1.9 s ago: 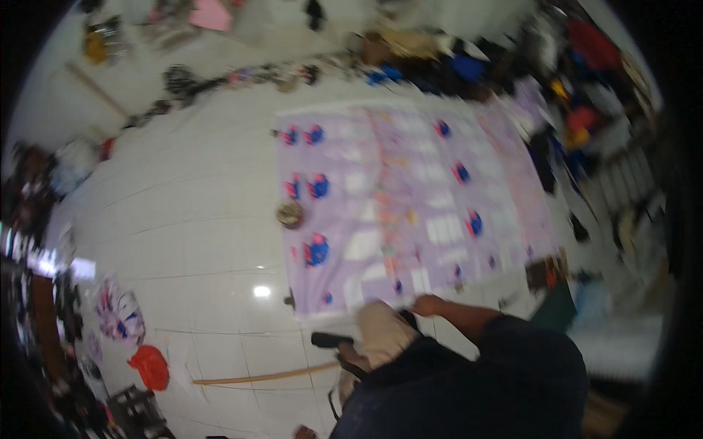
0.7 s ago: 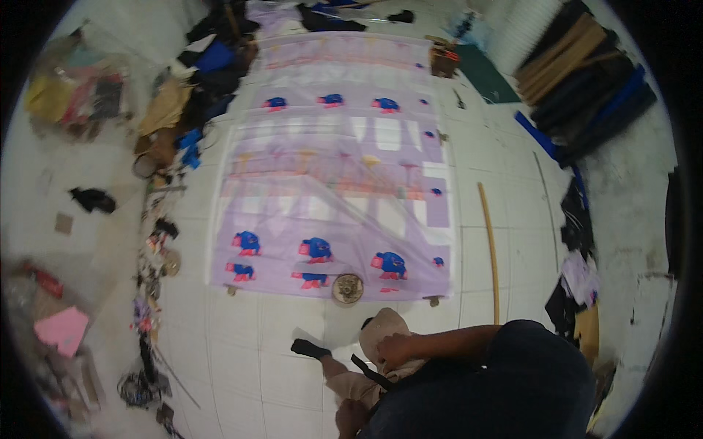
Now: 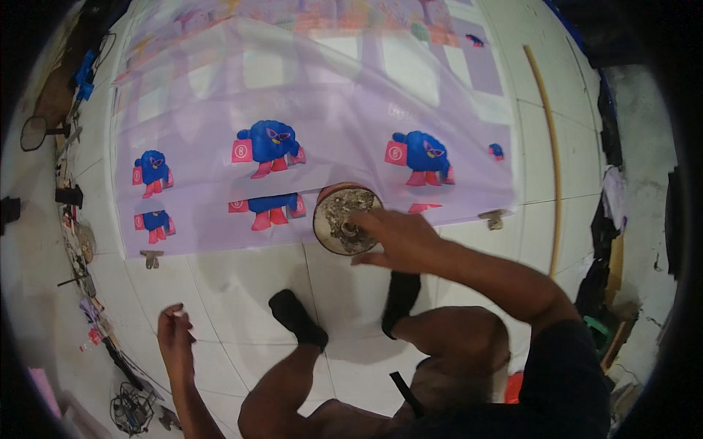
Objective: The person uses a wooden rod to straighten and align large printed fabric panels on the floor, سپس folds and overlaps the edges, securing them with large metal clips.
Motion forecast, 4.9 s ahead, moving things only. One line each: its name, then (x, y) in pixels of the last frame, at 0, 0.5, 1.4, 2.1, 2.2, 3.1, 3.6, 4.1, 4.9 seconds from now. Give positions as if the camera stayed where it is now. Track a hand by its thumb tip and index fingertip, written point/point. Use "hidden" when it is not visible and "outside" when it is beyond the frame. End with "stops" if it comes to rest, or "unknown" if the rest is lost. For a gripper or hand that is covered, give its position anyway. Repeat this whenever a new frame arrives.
rusty red can weight: (347, 217) (338, 235) (364, 275) stops
lilac printed fabric panel: (302, 71) (302, 71) (332, 75) (336, 49) (340, 49) (352, 51) stops
left hand: (188, 321)/(190, 315) (224, 242)/(218, 228) (230, 210)/(233, 194) (213, 195)/(209, 188) (210, 193)/(207, 186) (219, 218)/(218, 211) stops
right hand: (361, 265)/(361, 231) (349, 264)/(348, 250) (459, 203)/(466, 201) (502, 169)/(506, 173) (504, 165)/(509, 169) (506, 197)/(518, 198) stops

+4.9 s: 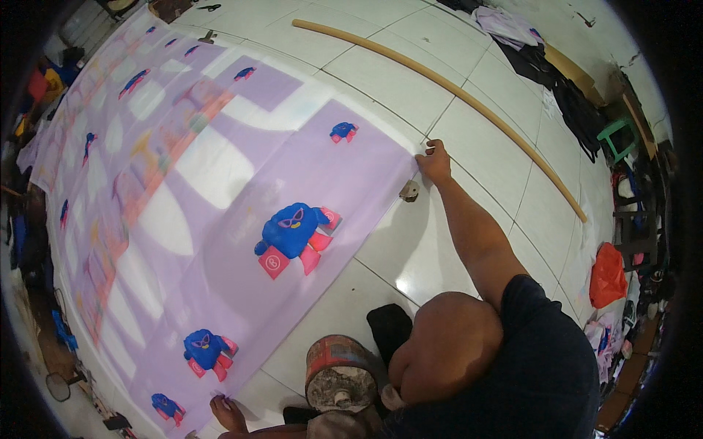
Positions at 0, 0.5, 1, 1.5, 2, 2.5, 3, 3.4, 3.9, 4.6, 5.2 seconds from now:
lilac printed fabric panel: (189, 200) (192, 202) (205, 207) (251, 173) (277, 148) (286, 147) (302, 140) (298, 141) (297, 142) (297, 147) (301, 152)
large metal bulldog clip: (410, 191) (410, 191) (410, 191) (416, 186) (409, 192) (437, 236) stops
left hand: (227, 401)/(222, 398) (210, 386)/(201, 379) (289, 256)/(277, 225) (373, 235)/(363, 206) (371, 227)/(363, 212) (358, 221)/(354, 214) (359, 218)/(354, 211) (368, 227)/(367, 211) (370, 229)/(367, 212) (370, 224)/(365, 208) (371, 223)/(365, 206)
right hand: (417, 156)/(430, 144) (469, 193)/(475, 183) (430, 191)/(439, 200) (405, 195)/(412, 200) (411, 200)/(415, 213) (440, 204)/(445, 199) (414, 184)/(414, 169) (418, 182)/(418, 170) (423, 180)/(421, 166) (424, 179)/(420, 166) (410, 187)/(406, 173)

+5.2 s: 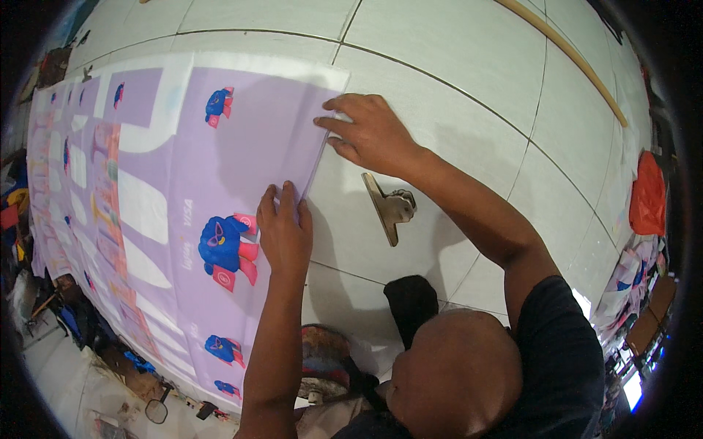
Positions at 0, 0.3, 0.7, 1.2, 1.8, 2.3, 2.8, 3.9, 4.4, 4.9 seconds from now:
right hand: (338, 135)/(325, 118) (337, 140)/(324, 125) (335, 138)/(323, 123) (337, 131)/(324, 122) (334, 130)/(325, 123) (332, 126)/(321, 113) (329, 150)/(320, 148) (327, 215)/(318, 202) (322, 220)/(317, 206) (333, 201)/(330, 193)

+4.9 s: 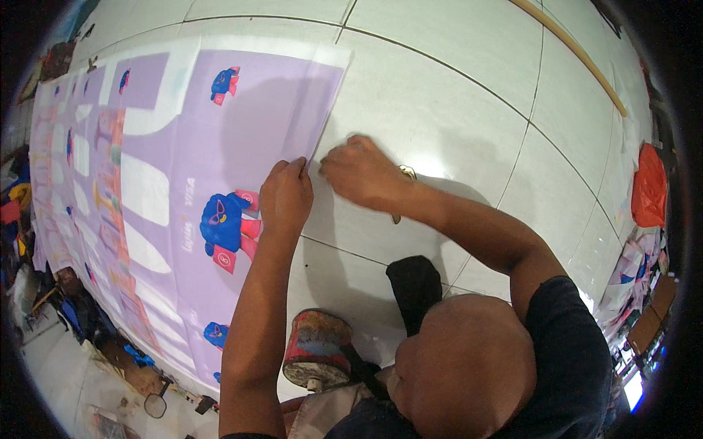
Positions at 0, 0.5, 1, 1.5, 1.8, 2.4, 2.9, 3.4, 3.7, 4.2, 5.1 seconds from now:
lilac printed fabric panel: (168, 172) (168, 172) (168, 170) (169, 172) (170, 170) (170, 170) (170, 172) (168, 174) (170, 173) (171, 171) (147, 196)
right hand: (335, 178)/(333, 170) (340, 118)/(337, 109) (340, 119)/(337, 110) (339, 121)/(334, 112) (336, 122)/(332, 111) (333, 135)/(328, 122) (332, 134)/(323, 122) (334, 129)/(322, 117) (333, 131)/(322, 116) (329, 195)/(321, 179) (329, 209)/(317, 190)

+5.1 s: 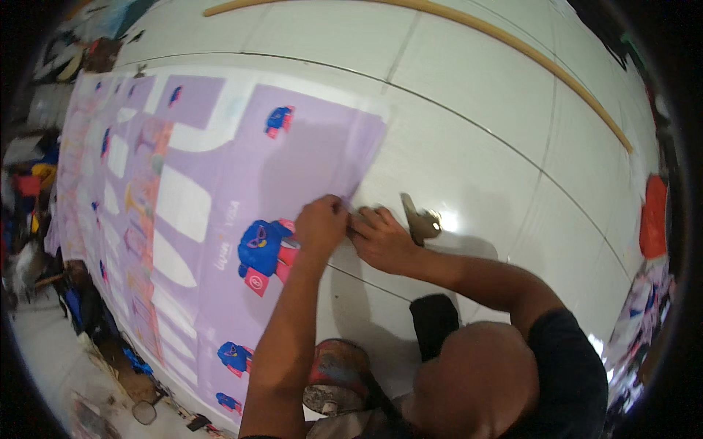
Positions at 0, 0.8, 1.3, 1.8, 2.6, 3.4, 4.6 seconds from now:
lilac printed fabric panel: (192, 209) (209, 195) (212, 195) (211, 197) (207, 207) stops
large metal bulldog clip: (421, 222) (421, 222) (419, 226) (402, 235) (367, 157) (356, 171) (356, 171)
left hand: (342, 208)/(336, 204) (339, 210)/(334, 204) (345, 211)/(342, 209) (334, 218)/(311, 194) (335, 220)/(305, 192) (250, 402)/(244, 404) (240, 403)/(240, 403)
right hand: (362, 246)/(353, 229) (351, 252)/(348, 235) (423, 232)/(435, 213) (410, 237)/(419, 234) (379, 155)/(391, 163) (212, 276)/(206, 240) (317, 287)/(307, 266)

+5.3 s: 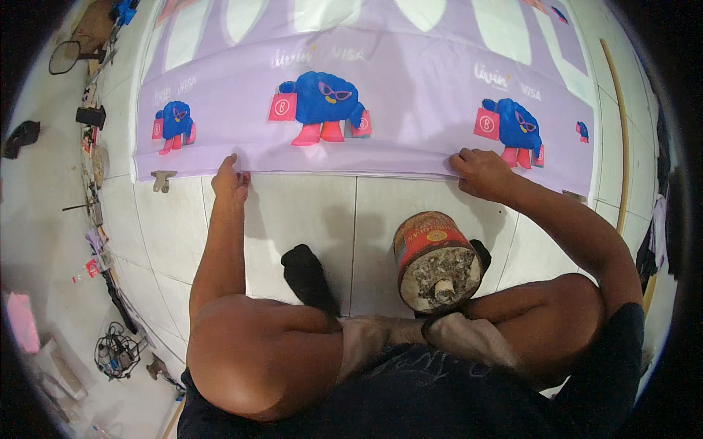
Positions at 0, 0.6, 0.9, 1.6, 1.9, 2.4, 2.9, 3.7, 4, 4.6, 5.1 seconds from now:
lilac printed fabric panel: (351, 60) (346, 35) (331, 42) (331, 58) (331, 58) (331, 58) (331, 58) (325, 58) (323, 59) (308, 88) (309, 95)
large metal bulldog clip: (163, 180) (163, 180) (163, 180) (162, 176) (164, 177) (161, 178) (159, 180) (145, 212) stops
left hand: (236, 155)/(236, 160) (228, 144)/(233, 144) (204, 155)/(208, 152) (167, 171)/(172, 165) (160, 174)/(167, 168) (164, 168)/(173, 162) (155, 180)/(164, 178) unknown
right hand: (468, 180)/(458, 161) (484, 194)/(476, 167) (492, 186)/(487, 159) (549, 284)/(557, 271) (537, 256)/(544, 243) (550, 176)/(556, 159) (540, 225)/(548, 214) (458, 196)/(468, 181) (465, 203)/(473, 188) (267, 169)/(265, 158) (270, 160)/(272, 155)

